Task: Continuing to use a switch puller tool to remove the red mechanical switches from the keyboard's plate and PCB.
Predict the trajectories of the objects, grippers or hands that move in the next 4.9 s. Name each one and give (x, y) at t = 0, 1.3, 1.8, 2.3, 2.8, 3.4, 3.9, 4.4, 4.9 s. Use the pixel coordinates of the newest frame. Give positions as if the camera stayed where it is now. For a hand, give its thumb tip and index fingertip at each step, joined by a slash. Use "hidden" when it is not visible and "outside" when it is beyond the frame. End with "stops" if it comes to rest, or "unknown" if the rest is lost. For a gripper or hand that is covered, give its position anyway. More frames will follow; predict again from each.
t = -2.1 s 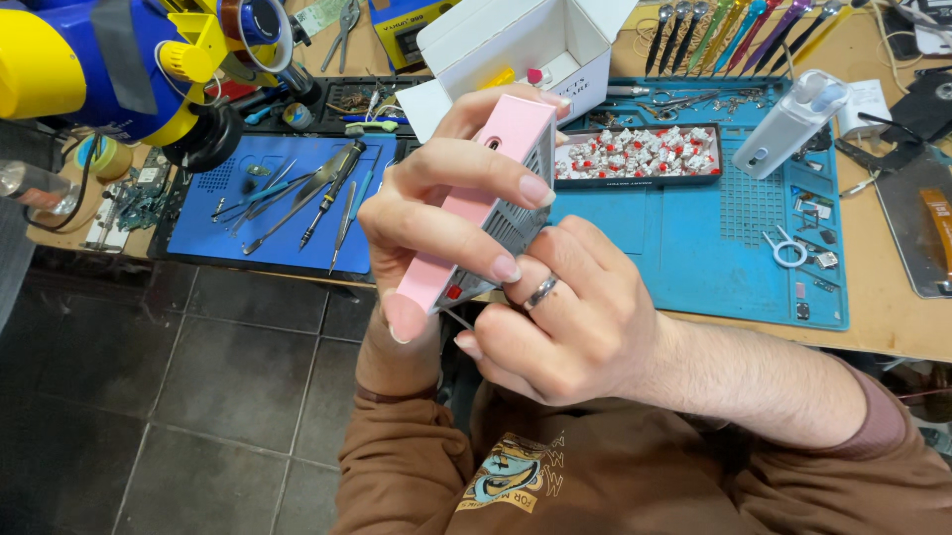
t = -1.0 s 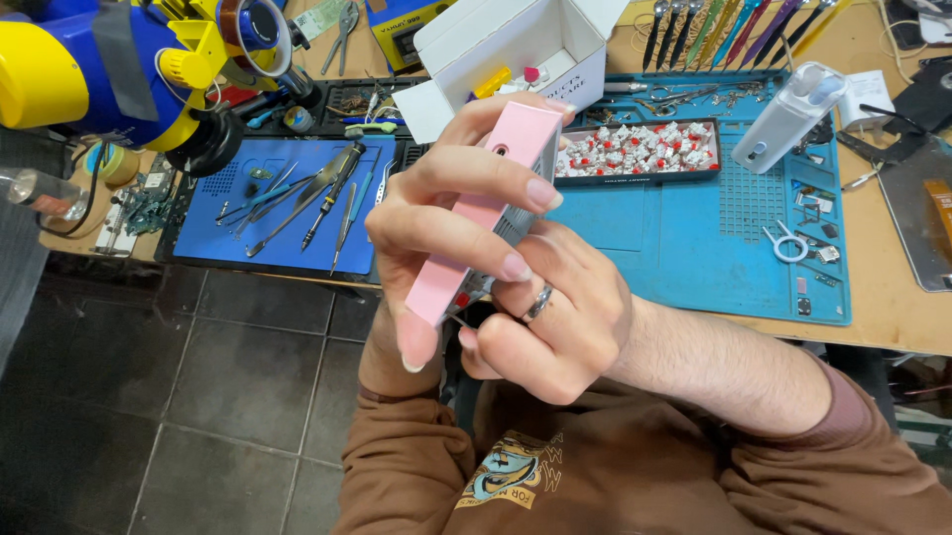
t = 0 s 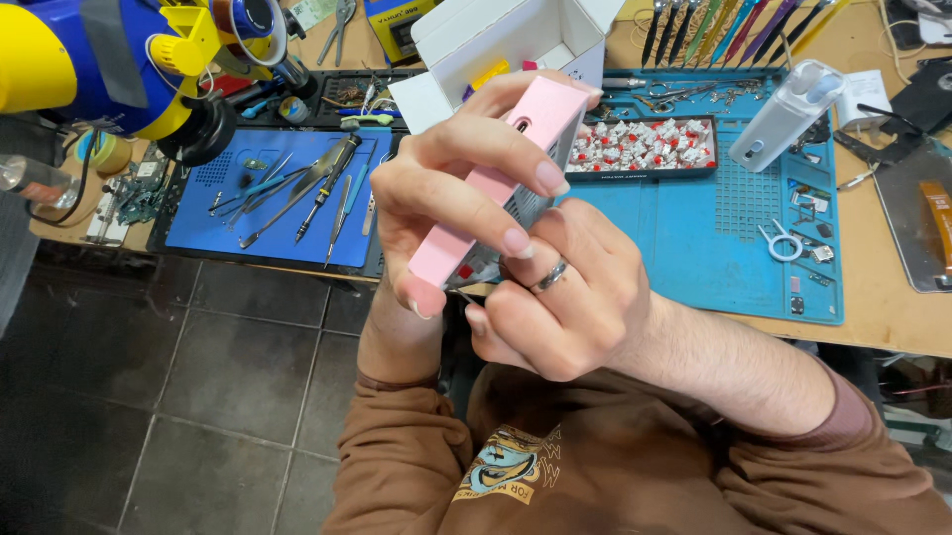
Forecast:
pink mechanical keyboard: (500, 186) (512, 191) (524, 180) (494, 162) (497, 150) (497, 154) (518, 133) (559, 122) (541, 110)
metal switch puller: (470, 299) (476, 301) (499, 279) (494, 260) (467, 222) (488, 227) (496, 232) (498, 202) (488, 196)
red mechanical switch: (466, 272) (476, 283) (488, 267) (443, 239) (431, 205) (436, 194) (456, 180) (476, 174) (462, 169)
left hand: (408, 313)/(521, 257) (422, 330)/(537, 276) (431, 307)/(549, 251) (380, 265)/(498, 217) (376, 206)/(508, 170) (387, 188)/(517, 162) (399, 188)/(522, 148) (474, 177)/(578, 169) (391, 186)/(508, 141)
right hand: (478, 314)/(533, 314) (486, 305)/(532, 318) (498, 300)/(528, 302) (468, 290)/(484, 279) (442, 280)/(506, 271) (467, 263)/(527, 276) (459, 254)/(525, 258) (480, 233)/(555, 265) (471, 229)/(536, 260)

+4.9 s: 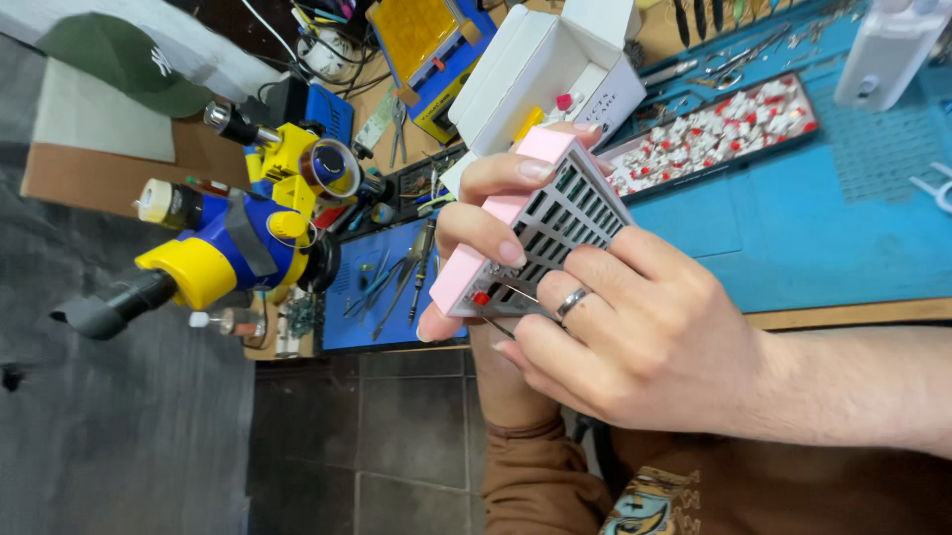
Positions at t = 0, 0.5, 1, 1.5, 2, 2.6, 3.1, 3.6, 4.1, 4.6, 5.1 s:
pink mechanical keyboard: (535, 223) (503, 244) (506, 255) (499, 264) (496, 269) (503, 281) (516, 271) (508, 286) (503, 289) (495, 287) (511, 276)
metal switch puller: (513, 309) (509, 304) (516, 306) (518, 312) (521, 321) (524, 330) (549, 330) (528, 333) (522, 343) (522, 340) (533, 332)
red mechanical switch: (480, 299) (471, 301) (478, 307) (479, 324) (484, 335) (489, 349) (511, 344) (492, 358) (488, 359) (481, 352) (497, 341)
left hand: (427, 332)/(513, 262) (429, 322)/(516, 262) (438, 334)/(530, 267) (452, 352)/(526, 284) (451, 371)/(534, 295) (455, 390)/(537, 310) (484, 387)/(564, 299) (458, 397)/(537, 320) (453, 399)/(535, 321) (445, 390)/(526, 312) (467, 378)/(547, 296)
right hand: (503, 347)/(577, 352) (507, 337)/(557, 337) (516, 340)/(571, 334) (521, 333)/(562, 334) (519, 359)/(567, 347) (517, 359)/(565, 361) (531, 352)/(565, 345) (523, 380)/(571, 376) (521, 377)/(573, 376) (514, 371)/(566, 372) (533, 367)/(573, 367)

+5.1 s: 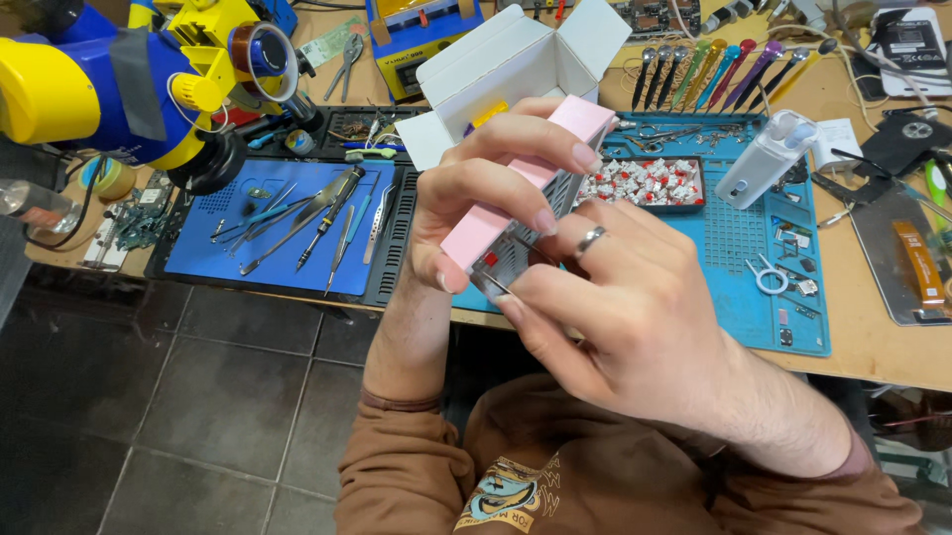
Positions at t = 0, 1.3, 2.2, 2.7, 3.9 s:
metal switch puller: (513, 267) (509, 293) (495, 285) (509, 285) (496, 292)
red mechanical switch: (489, 260) (464, 259) (477, 267) (486, 267) (487, 270)
left hand: (448, 288)/(549, 230) (411, 277)/(521, 235) (427, 292)/(537, 244) (443, 295)/(547, 243) (442, 302)/(545, 244)
right hand: (509, 300)/(538, 314) (485, 338)/(539, 338) (485, 320)/(531, 329) (498, 325)/(525, 328) (505, 323)/(518, 333)

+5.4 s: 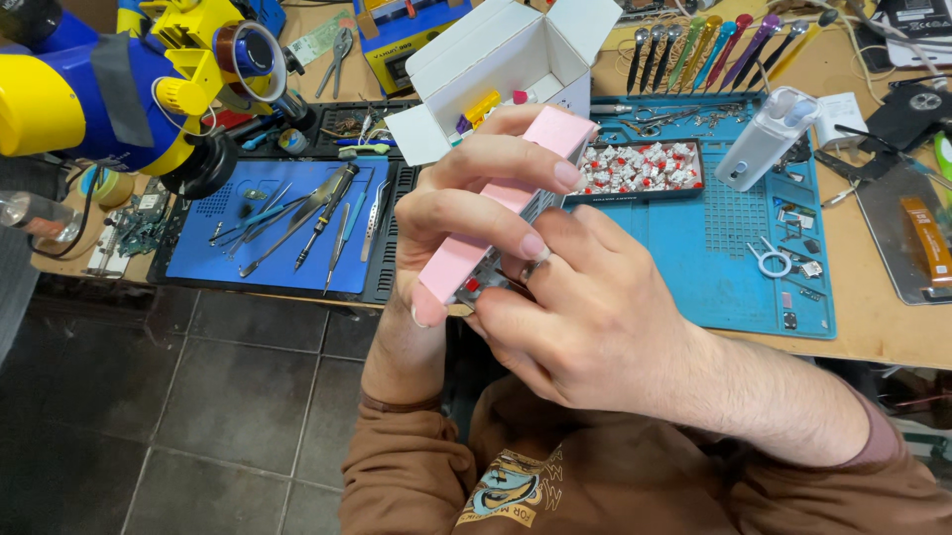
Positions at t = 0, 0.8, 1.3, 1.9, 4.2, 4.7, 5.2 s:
pink mechanical keyboard: (506, 205) (511, 198) (515, 202) (543, 213) hidden (456, 234) (456, 245)
metal switch puller: (483, 294) (490, 293) (489, 297) hidden (694, 251) stops
left hand: (412, 313)/(537, 261) (432, 307)/(549, 241) (439, 322)/(557, 248) (470, 339)/(575, 267) unknown
right hand: (479, 310)/(510, 317) (489, 304)/(524, 314) (486, 324)/(537, 334) (518, 318)/(559, 341) outside unknown

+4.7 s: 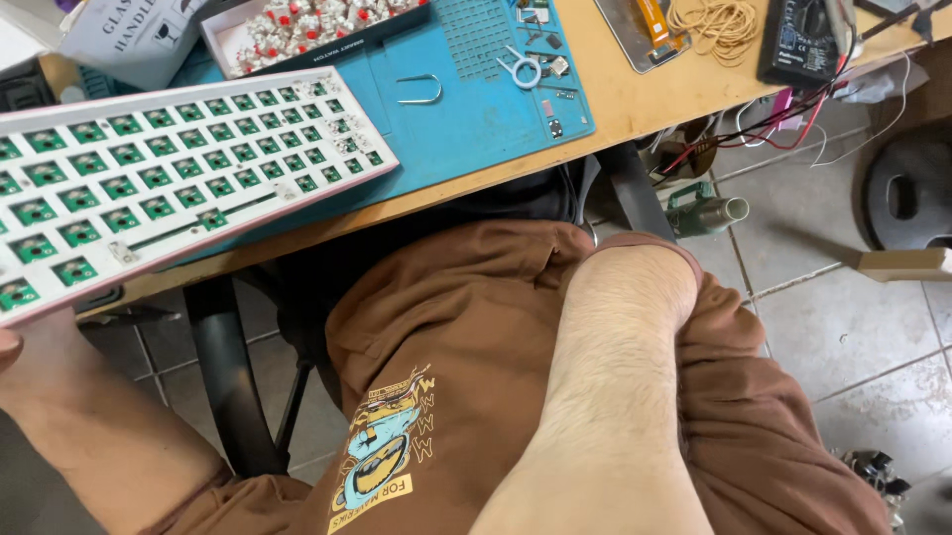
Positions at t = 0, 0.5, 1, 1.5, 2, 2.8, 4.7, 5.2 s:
pink mechanical keyboard: (164, 186) (140, 205) (180, 223) (299, 171) (330, 156) (322, 159) stops
metal switch puller: (421, 91) (421, 91) (419, 111) (601, 69) (579, 65) (509, 70) hidden (586, 72)
left hand: (3, 295)/outside (49, 353)/outside (118, 344)/outside (224, 293)/(118, 161) (263, 276)/(156, 151) (277, 261)/(181, 154) stops

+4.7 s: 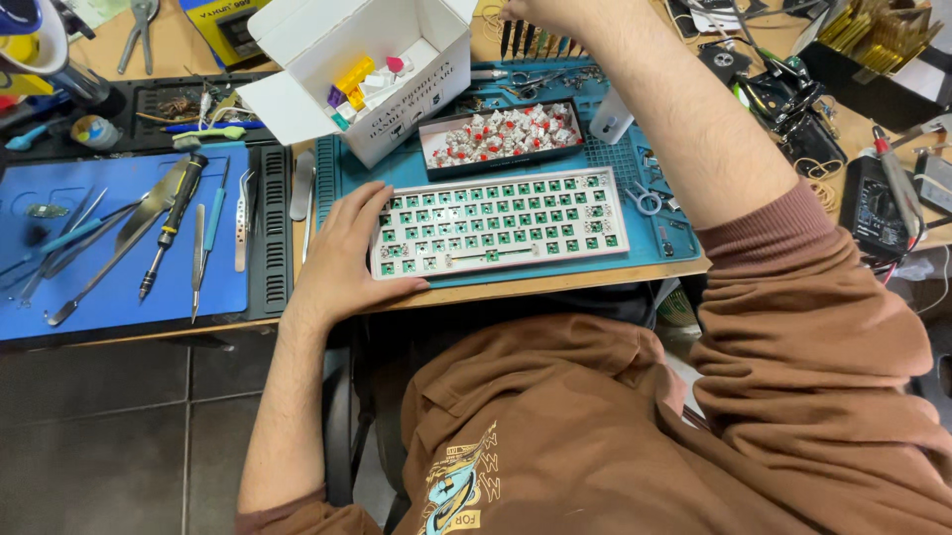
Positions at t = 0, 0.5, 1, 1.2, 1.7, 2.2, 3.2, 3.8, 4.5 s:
black precision screwdriver: hidden hidden hidden (617, 145) (589, 148) (584, 153) (576, 150) stops
left hand: (425, 299)/(392, 198) (424, 299)/(390, 201) (412, 293)/(383, 198) (415, 292)/(384, 196) (416, 292)/(386, 195) (417, 290)/(387, 195) (491, 225)/(488, 190) (585, 169)/(604, 167) (603, 169)/(597, 158)

